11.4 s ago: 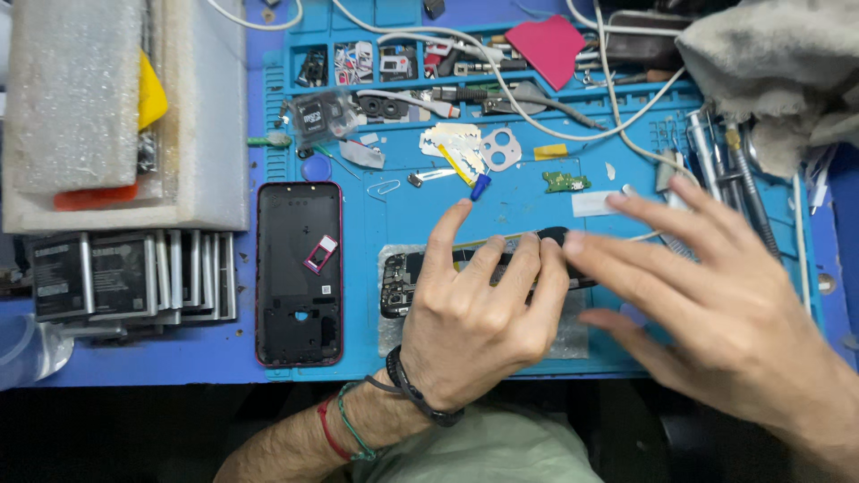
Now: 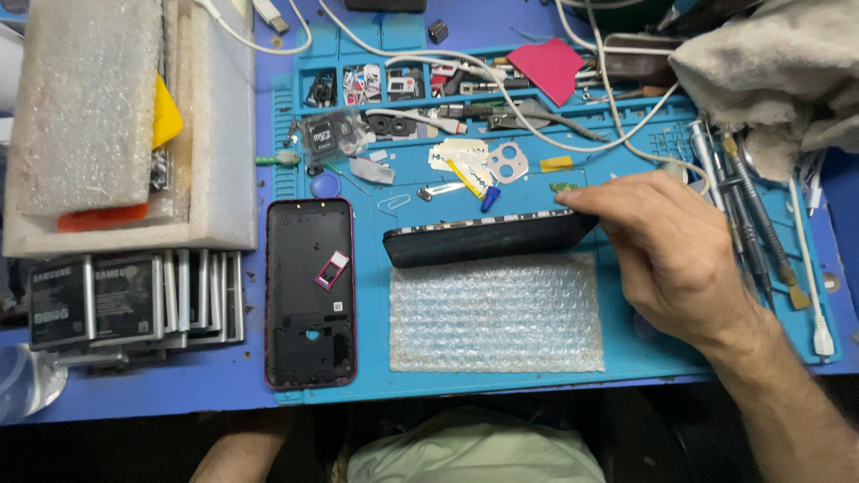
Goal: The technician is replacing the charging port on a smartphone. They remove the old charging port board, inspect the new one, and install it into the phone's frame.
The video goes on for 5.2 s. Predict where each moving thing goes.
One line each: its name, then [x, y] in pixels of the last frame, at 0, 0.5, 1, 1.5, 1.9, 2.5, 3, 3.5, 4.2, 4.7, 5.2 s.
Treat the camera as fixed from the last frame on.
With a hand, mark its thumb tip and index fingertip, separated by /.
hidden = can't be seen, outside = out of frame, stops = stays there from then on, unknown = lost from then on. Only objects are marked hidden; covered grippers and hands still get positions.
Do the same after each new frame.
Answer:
white charging cable: [691, 170] [691, 170] [691, 170] [691, 170] [615, 228] [612, 232] [613, 232] [611, 232] [609, 233] [580, 249] [720, 207]
right hand: [610, 209]/[573, 198] [607, 204]/[570, 194] [608, 217]/[573, 204] [602, 237]/[587, 195] [623, 233]/[605, 217] [620, 230]/[607, 221] [622, 224]/[604, 221] [619, 228]/[604, 222] [617, 229]/[608, 225] [598, 243]/[592, 231] [531, 284]/[540, 192]

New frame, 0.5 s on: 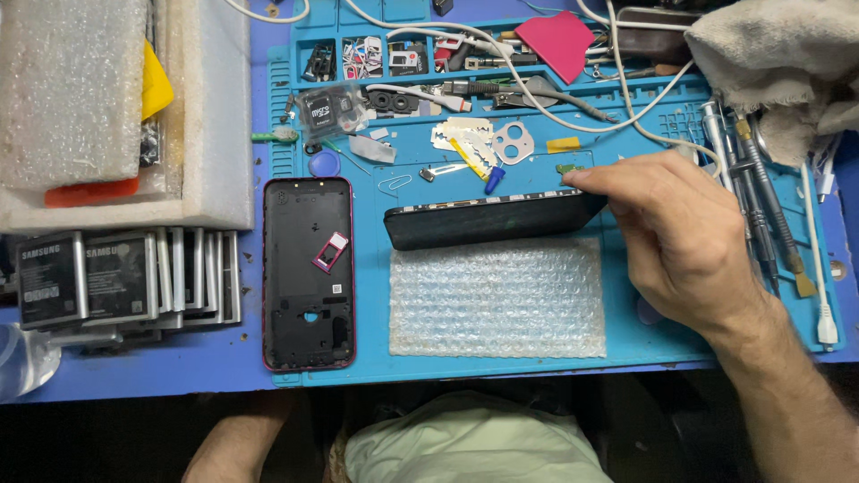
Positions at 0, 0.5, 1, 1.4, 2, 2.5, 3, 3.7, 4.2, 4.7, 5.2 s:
opened black smartphone: [494, 220] [494, 231] [505, 227] [503, 230] [502, 232] [502, 231] [501, 231] [495, 229] [487, 218] [481, 217] [483, 245]
white charging cable: [703, 153] [703, 153] [703, 153] [626, 215] [624, 218] [626, 217] [624, 218] [623, 218] [592, 235] [751, 190] [751, 190]
right hand: [620, 189]/[581, 178] [620, 203]/[584, 189] [613, 223]/[599, 179] [634, 220]/[615, 203] [630, 216]/[617, 207] [633, 211]/[615, 207] [630, 214]/[615, 208] [627, 215]/[618, 211] [606, 230]/[602, 217] [537, 272]/[549, 176] [546, 256]/[527, 214]

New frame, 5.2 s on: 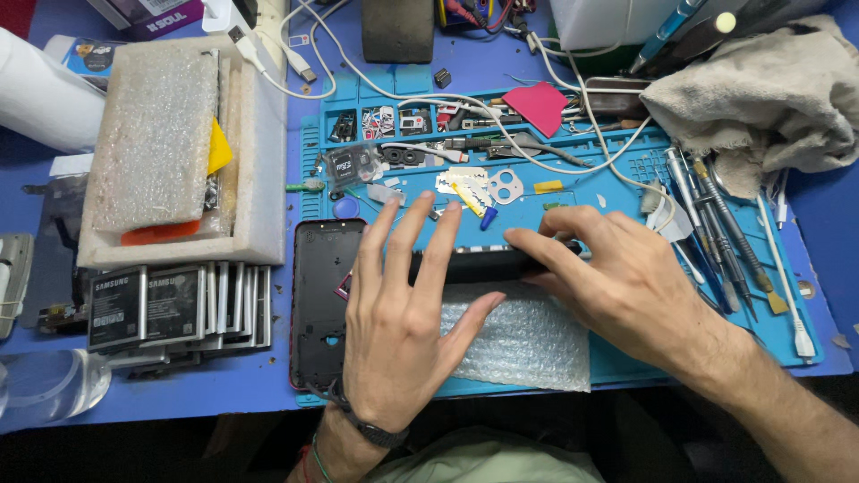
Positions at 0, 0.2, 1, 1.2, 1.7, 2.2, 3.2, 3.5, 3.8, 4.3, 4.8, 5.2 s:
opened black smartphone: [483, 263] [487, 270] [498, 278] [489, 281] [496, 314] [488, 313] [493, 309] [493, 307] [483, 309] stops
white charging cable: [667, 204] [667, 204] [610, 264] [631, 233] [679, 249] stops
left hand: [497, 287]/[455, 210] [503, 274]/[476, 232] [526, 248]/[531, 263] [521, 252]/[524, 269] [527, 324]/[536, 313] [369, 339]/[363, 347] [464, 335]/[430, 299] [479, 341]/[433, 298] [473, 336]/[433, 299] [474, 381]/[423, 310] [468, 363]/[427, 311] [461, 367]/[427, 314]
right hand: [535, 266]/[516, 231] [557, 265]/[537, 244] [596, 265]/[591, 258] [624, 262]/[626, 250] [635, 301]/[631, 271] [555, 340]/[565, 275] [522, 346]/[534, 275] [525, 352]/[537, 274] [530, 352]/[534, 304] [512, 339]/[511, 317] [504, 354]/[506, 321] [486, 329]/[484, 322]

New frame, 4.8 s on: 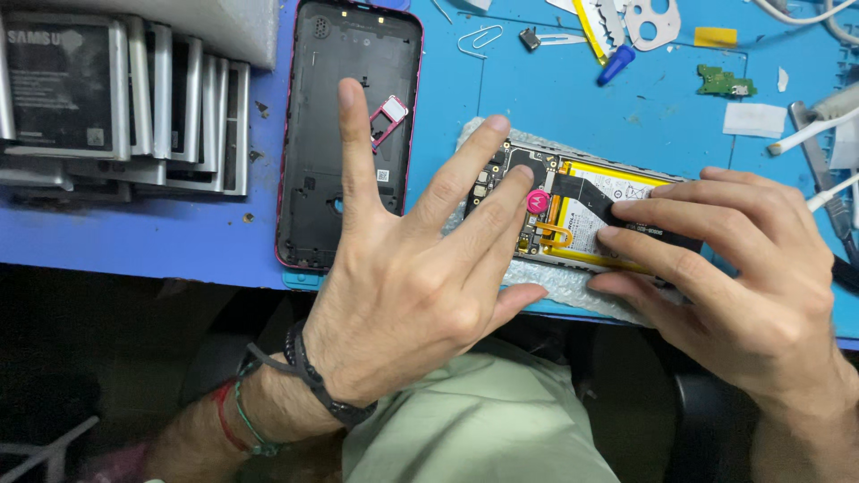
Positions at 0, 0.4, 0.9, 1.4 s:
left hand: [543, 282]/[513, 200] [536, 285]/[514, 205] [531, 292]/[512, 202] [511, 254]/[506, 216]
right hand: [594, 278]/[613, 236] [597, 243]/[598, 233] [564, 232]/[566, 253] [560, 246]/[550, 320]

